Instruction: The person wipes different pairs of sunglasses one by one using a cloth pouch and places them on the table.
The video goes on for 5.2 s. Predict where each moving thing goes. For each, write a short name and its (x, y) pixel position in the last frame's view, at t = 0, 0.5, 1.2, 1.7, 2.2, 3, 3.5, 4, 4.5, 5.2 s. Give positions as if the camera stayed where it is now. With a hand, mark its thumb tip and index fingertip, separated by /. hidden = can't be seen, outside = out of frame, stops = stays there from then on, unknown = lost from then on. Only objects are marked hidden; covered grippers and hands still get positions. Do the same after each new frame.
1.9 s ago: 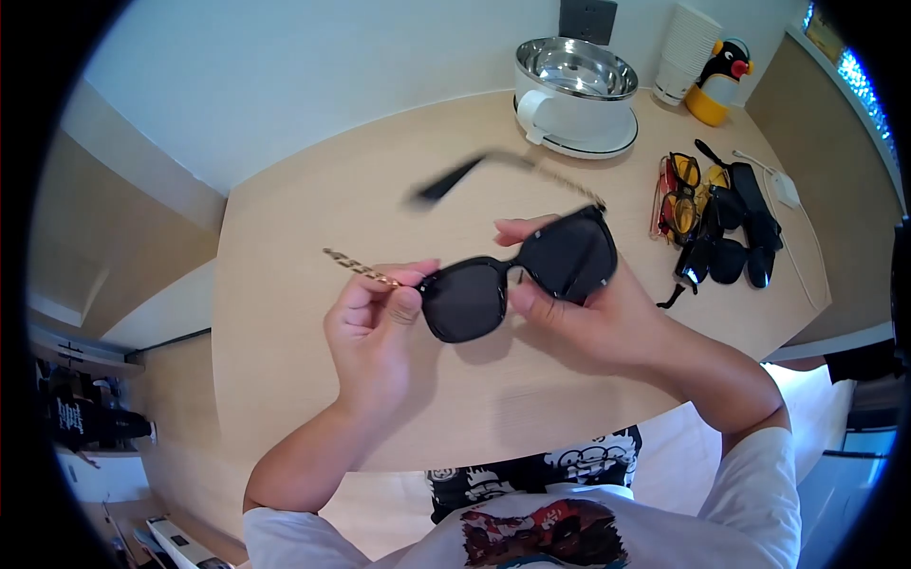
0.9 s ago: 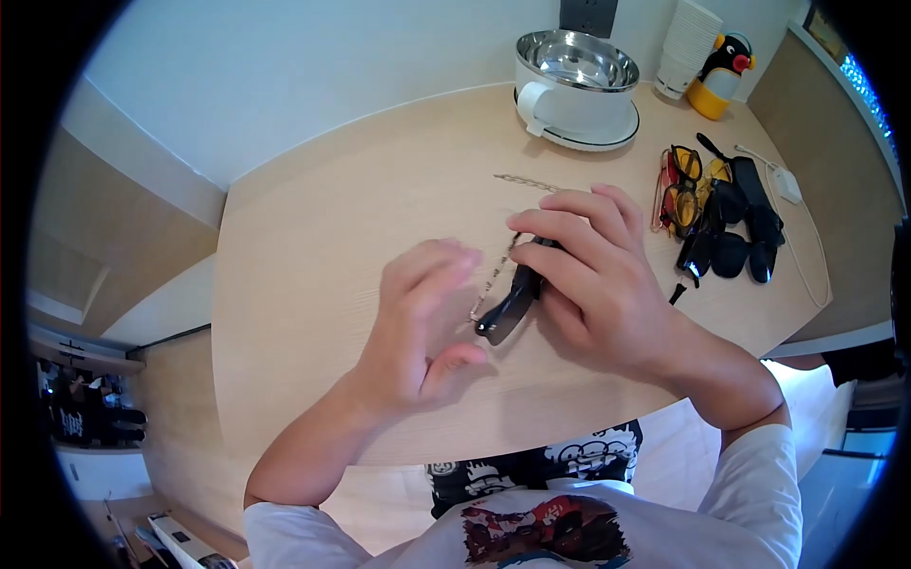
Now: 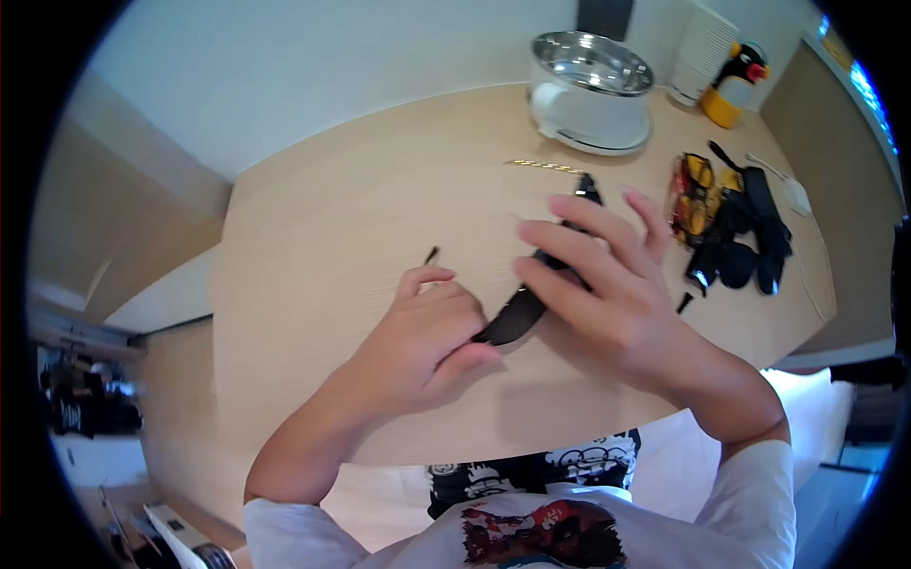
black sunglasses with gold chain temples: (538, 279) (445, 182) (488, 202) (489, 239) (520, 237) (501, 252) (502, 227) (528, 234) (514, 238) (489, 232)
dark cloth pouch with drawstring: hidden (528, 286) (650, 209) (591, 278) (562, 261) (568, 211) (557, 318) (567, 261) (520, 324) (540, 315)
left hand: (504, 359)/(472, 343) (429, 272)/(410, 282) (438, 283)/(432, 297) (462, 312)/(446, 287) (477, 317)/(458, 320) (470, 321)/(458, 313) (460, 328)/(446, 289) (481, 326)/(464, 322) (475, 328)/(463, 319) (455, 307)/(457, 293)
right hand: (559, 291)/(545, 271) (541, 295)/(523, 222) (643, 213)/(648, 167) (574, 302)/(584, 242) (564, 293)/(556, 234) (580, 273)/(578, 212) (542, 345)/(544, 312) (578, 292)/(563, 239) (538, 354)/(508, 308) (546, 367)/(534, 309)

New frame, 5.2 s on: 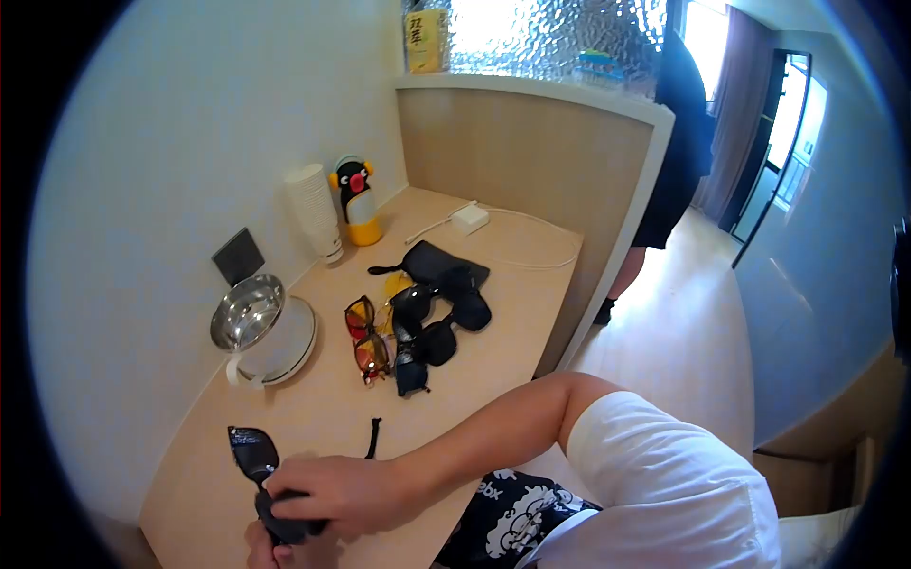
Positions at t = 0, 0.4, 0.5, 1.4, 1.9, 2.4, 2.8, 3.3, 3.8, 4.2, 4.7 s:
black sunglasses with gold chain temples: (262, 484) (259, 485) (260, 486) (257, 490) (257, 482) (249, 491) (250, 489) (258, 481) (254, 492) (233, 480) (228, 479)
dark cloth pouch with drawstring: (292, 516) (295, 523) (293, 515) (299, 534) (289, 502) (309, 521) (312, 515) (292, 498) (318, 512) (305, 447) (308, 461)
left hand: (277, 536)/(283, 526) (275, 539)/(288, 535) (279, 542)/(290, 539) (284, 544)/(282, 527) (279, 541)/(288, 531) (299, 546)/(286, 544) (301, 545)/(289, 549) (299, 543)/(292, 534) (300, 546)/(291, 545) (267, 528)/(270, 531) (259, 520)/(269, 526)
right hand: (341, 533)/(287, 515) (340, 536)/(283, 523) (337, 531)/(279, 511) (352, 547)/(291, 540) (332, 518)/(276, 495) (325, 519)/(285, 517) (328, 510)/(285, 506) (324, 498)/(274, 494) (339, 510)/(293, 508) (322, 446)/(283, 431) (326, 471)/(304, 448)

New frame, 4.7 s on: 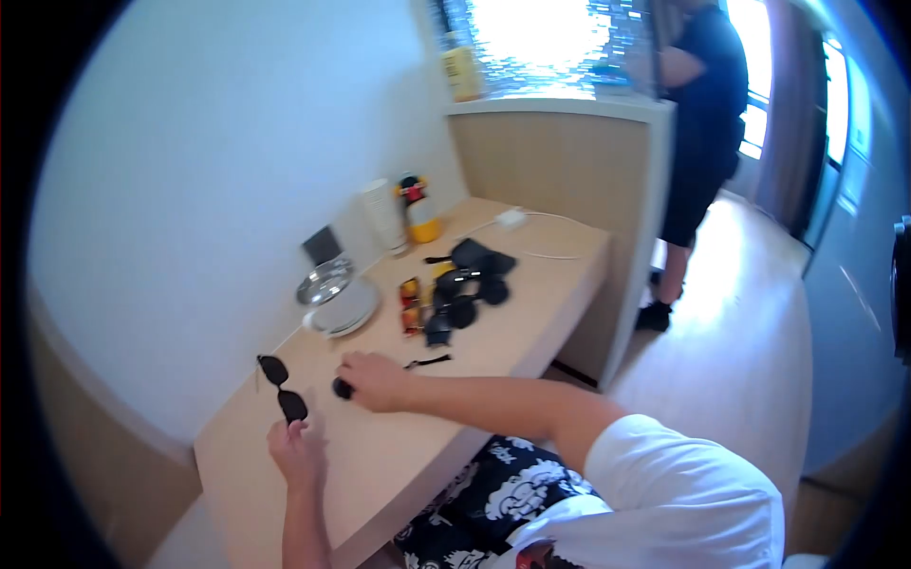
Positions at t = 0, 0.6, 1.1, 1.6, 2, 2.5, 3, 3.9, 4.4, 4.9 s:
black sunglasses with gold chain temples: (282, 388) (336, 396) (327, 398) (327, 403) (327, 403) (328, 394) (310, 377) (311, 387) (312, 380) (335, 397)
dark cloth pouch with drawstring: (344, 385) (360, 358) (334, 386) (338, 404) (343, 398) (333, 404) (315, 419) (314, 431) (334, 407) (346, 414)
left hand: (294, 421)/(301, 432) (323, 434)/(324, 431) (313, 433)/(312, 429) (314, 433)/(318, 438) (314, 435)/(318, 436) (319, 435)/(321, 430) (307, 411)/(309, 410) (303, 415)/(308, 413) (308, 416)/(309, 417) (329, 421)/(327, 417)
right hand: (357, 396)/(344, 376) (364, 368)/(360, 342) (352, 390)/(340, 368) (355, 412)/(337, 399) (358, 401)/(343, 381) (351, 407)/(335, 397) (338, 418)/(317, 405) (340, 423)/(319, 408) (341, 396)/(321, 369) (347, 392)/(333, 383)

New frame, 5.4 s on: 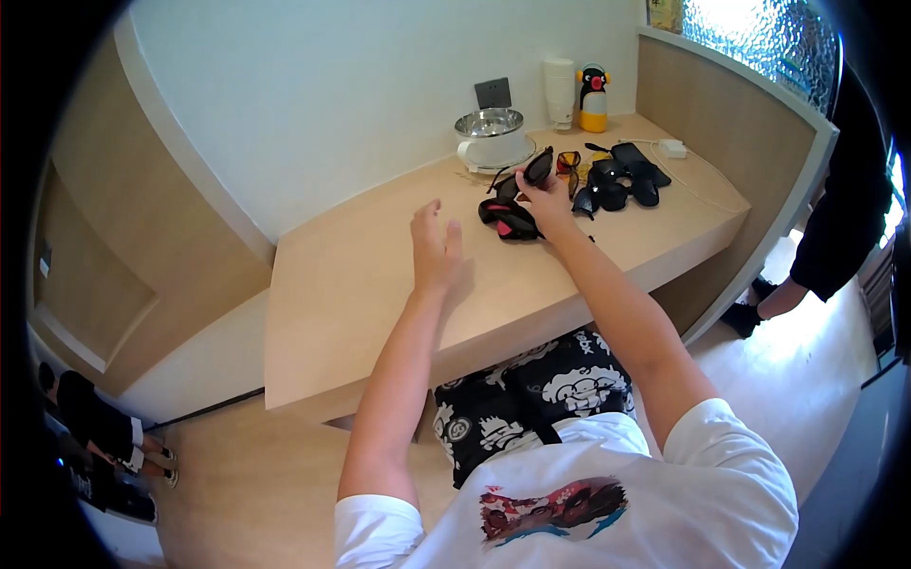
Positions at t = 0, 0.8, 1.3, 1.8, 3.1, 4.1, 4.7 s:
black sunglasses with gold chain temples: (524, 176) (495, 206) (485, 219) (436, 219) (310, 224) (304, 226) (303, 222)
dark cloth pouch with drawstring: (510, 219) (510, 219) (510, 219) hidden (485, 201) (496, 203) (496, 209)
left hand: (455, 223)/(438, 201) (471, 223)/(472, 212) (473, 229)/(473, 219) (447, 241)/(454, 232) (308, 232)/(289, 223) (303, 237)/(289, 219) (313, 226)/(286, 218)
right hand: (515, 175)/(516, 171) (488, 212)/(485, 210) (479, 223)/(480, 221) (454, 222)/(452, 220) (486, 203)/(483, 183) (489, 199)/(489, 186) (482, 203)/(484, 189)

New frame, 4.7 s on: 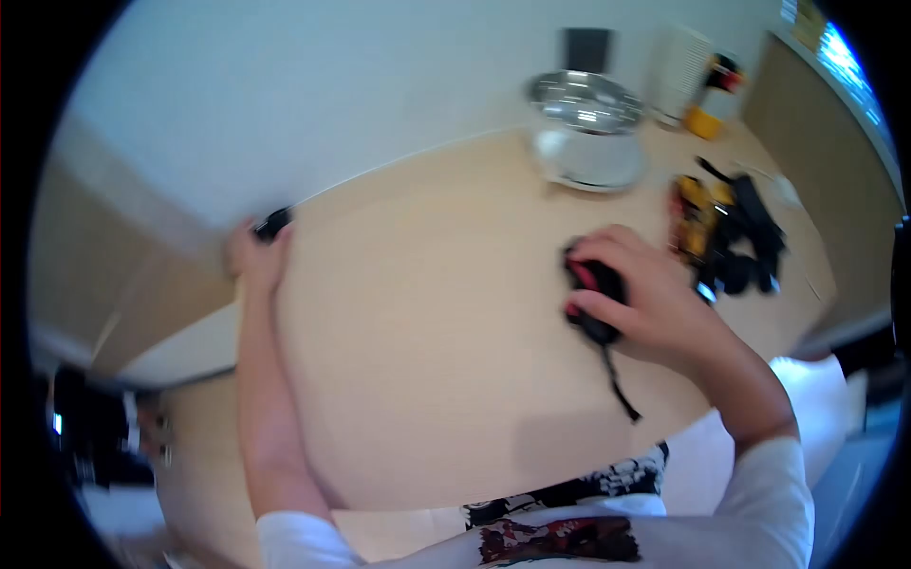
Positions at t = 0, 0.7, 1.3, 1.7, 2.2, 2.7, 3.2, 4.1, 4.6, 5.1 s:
dark cloth pouch with drawstring: (595, 294) (599, 304) (599, 304) (599, 304) (599, 304) (599, 304) (599, 304) (599, 304) (591, 268) (577, 263)
black-framed glasses with yellow lenses: (693, 216) (679, 212) (724, 159) (569, 271) (538, 312) (540, 323) (538, 304) (548, 293) (510, 264) (527, 274)
left hand: (285, 229)/(247, 218) (285, 217)/(277, 200) (372, 269)/(356, 243) (508, 333)/(524, 294) (471, 311)/(474, 306) (478, 328)/(495, 320) (476, 336)/(465, 331) (477, 316)/(470, 315) (451, 301)/(449, 302) (472, 324)/(471, 323)
right hand: (583, 302)/(586, 263) (684, 213)/(697, 198) (735, 155)/(746, 146) (590, 284)/(577, 242) (602, 339)/(558, 299) (577, 305)/(580, 312) (614, 257)/(602, 277) (593, 240)/(592, 231) (591, 288)/(588, 247) (584, 291)/(579, 254)

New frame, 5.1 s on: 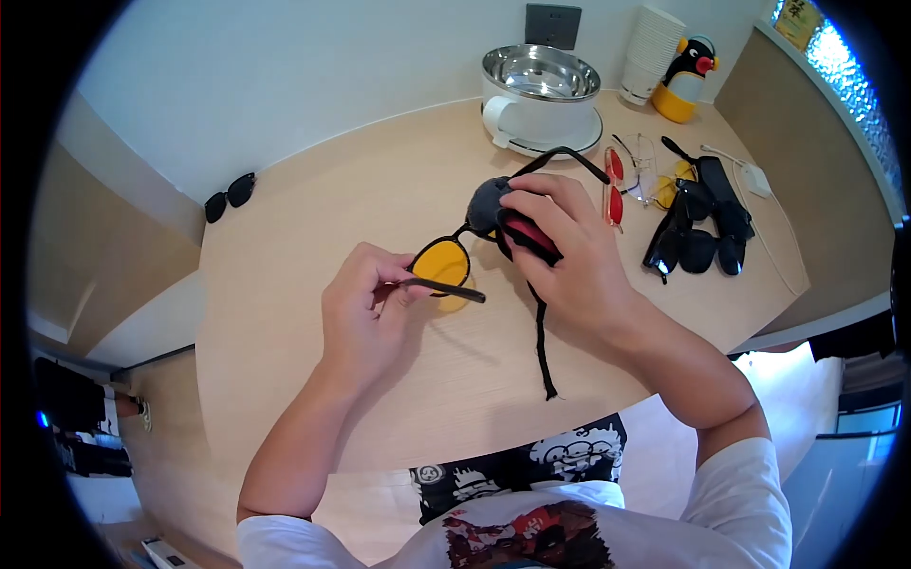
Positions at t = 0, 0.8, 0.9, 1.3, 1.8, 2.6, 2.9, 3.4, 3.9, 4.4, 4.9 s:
dark cloth pouch with drawstring: (512, 219) (496, 235) (496, 230) (495, 234) (505, 235) (523, 221) (519, 237) (516, 242) (509, 254) (497, 273) (503, 282)
black-framed glasses with yellow lenses: (465, 232) (439, 215) (438, 215) (442, 219) (447, 236) (419, 256) (420, 254) (428, 258) (413, 260) (398, 264) (407, 215)
left hand: (408, 281)/(405, 277) (362, 271)/(368, 272) (366, 272)/(370, 272) (383, 283)/(386, 283) (399, 294)/(401, 295) (384, 294)/(372, 297) (383, 285)/(372, 284) (388, 283)/(380, 281) (376, 273)/(368, 271) (367, 267)/(354, 265) (360, 241)/(356, 239)
right hand: (520, 248)/(511, 207) (515, 266)/(492, 213) (518, 259)/(494, 205) (519, 261)/(486, 213) (529, 265)/(495, 224) (541, 234)/(522, 196) (538, 244)/(512, 207) (536, 251)/(511, 217) (538, 261)/(508, 234) (517, 282)/(491, 254) (530, 294)/(491, 269)

